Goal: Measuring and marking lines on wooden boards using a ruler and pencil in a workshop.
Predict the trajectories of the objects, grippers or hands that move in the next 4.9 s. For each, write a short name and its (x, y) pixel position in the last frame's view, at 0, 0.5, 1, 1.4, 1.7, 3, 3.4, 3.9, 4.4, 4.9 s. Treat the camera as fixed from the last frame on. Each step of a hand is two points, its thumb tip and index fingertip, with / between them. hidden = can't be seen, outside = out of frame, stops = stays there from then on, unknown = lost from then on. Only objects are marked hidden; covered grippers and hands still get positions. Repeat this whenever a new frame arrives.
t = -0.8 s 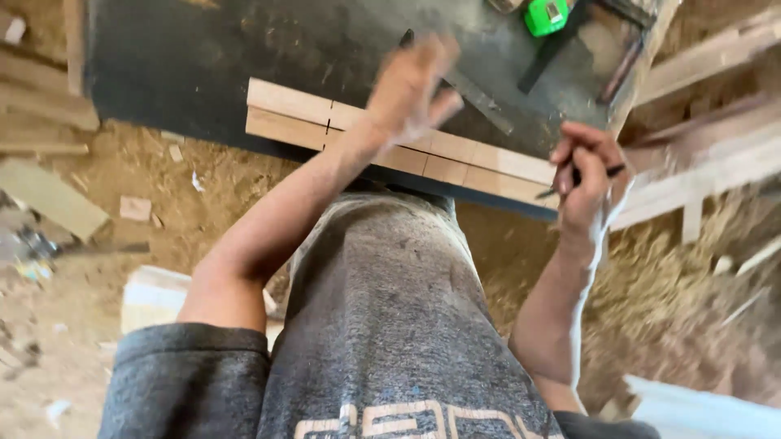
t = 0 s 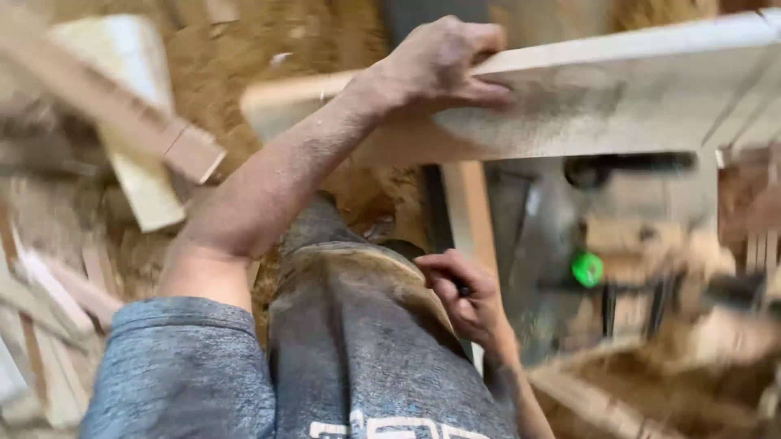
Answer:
pale marked wooden board with grooves: (537, 100) (139, 141) (94, 107) (50, 30) (50, 30) hidden hidden hidden hidden hidden
dark pencil: (449, 280) (262, 165) (196, 98) outside outside outside outside outside outside outside
left hand: (512, 115)/(489, 74) (152, 155)/(127, 153) (85, 82)/(64, 101) (229, 159)/(225, 182) (211, 59)/(205, 68) outside outside outside outside outside
right hand: (440, 272)/(419, 264) (252, 174)/(244, 172) (181, 112)/(188, 110) outside outside outside outside outside outside outside

